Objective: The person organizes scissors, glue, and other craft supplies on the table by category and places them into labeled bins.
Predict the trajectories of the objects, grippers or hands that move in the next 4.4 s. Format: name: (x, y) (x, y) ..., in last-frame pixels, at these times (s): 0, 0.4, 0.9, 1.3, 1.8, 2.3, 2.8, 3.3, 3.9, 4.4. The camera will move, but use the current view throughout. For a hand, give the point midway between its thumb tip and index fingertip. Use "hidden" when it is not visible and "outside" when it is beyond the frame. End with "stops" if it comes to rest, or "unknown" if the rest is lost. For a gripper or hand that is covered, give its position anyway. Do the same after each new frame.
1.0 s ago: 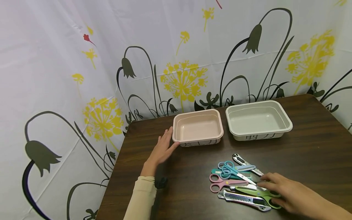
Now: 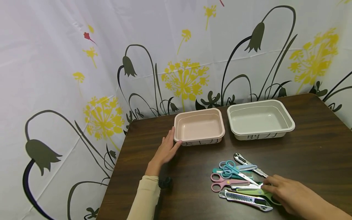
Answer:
green scissors: (260, 193) (261, 171) (264, 129) (263, 125) stops
right hand: (254, 191) (258, 170) (264, 133) (259, 127) (257, 124) (258, 124) (257, 119) (251, 135) (232, 172) (233, 173)

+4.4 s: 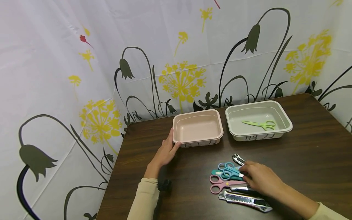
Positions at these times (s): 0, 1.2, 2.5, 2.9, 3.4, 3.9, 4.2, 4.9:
teal scissors: (237, 173) (246, 175) (260, 125) (262, 125) (261, 129) (256, 131) stops
right hand: (232, 174) (241, 172) (253, 124) (255, 123) (256, 124) (255, 123) (254, 121) (232, 160)

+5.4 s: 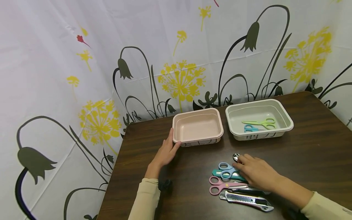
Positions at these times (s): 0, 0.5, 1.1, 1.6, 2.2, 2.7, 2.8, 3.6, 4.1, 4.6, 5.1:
light blue scissors: (234, 169) (234, 169) (234, 173) (234, 173) (250, 134) (258, 125) (258, 126) (259, 129) stops
right hand: (227, 168) (227, 167) (228, 170) (228, 170) (245, 135) (254, 125) (254, 125) (257, 127) (257, 126) (239, 135) (220, 175)

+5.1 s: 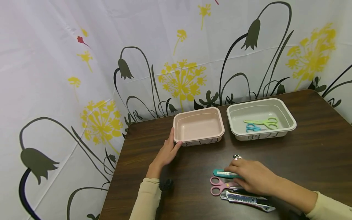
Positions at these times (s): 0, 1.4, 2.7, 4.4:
pink scissors: (227, 185) (226, 186) (234, 162) (260, 127)
right hand: (221, 175) (220, 183) (230, 161) (255, 126)

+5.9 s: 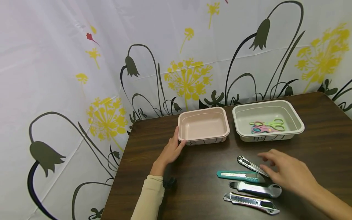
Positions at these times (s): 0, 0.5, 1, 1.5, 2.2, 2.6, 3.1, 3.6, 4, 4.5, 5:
large silver utility knife: (251, 203) (251, 203) (251, 202) (250, 205) (252, 212) (248, 202) (235, 163) (222, 136) (215, 132) (210, 132) (210, 134)
right hand: (250, 159) (246, 199) (245, 200) (246, 204) (246, 214) (247, 203) (233, 164) (222, 137) (216, 131) (209, 130) (209, 131)

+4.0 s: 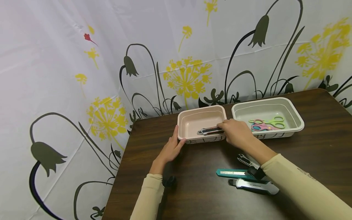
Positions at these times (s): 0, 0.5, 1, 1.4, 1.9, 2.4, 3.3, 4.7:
white and black utility knife: (253, 186) (253, 186) (253, 186) (253, 186) (253, 186) (253, 186) (254, 189) (240, 173)
right hand: (215, 130) (209, 129) (208, 130) (208, 129) (222, 138) (238, 172) (250, 192) (237, 173)

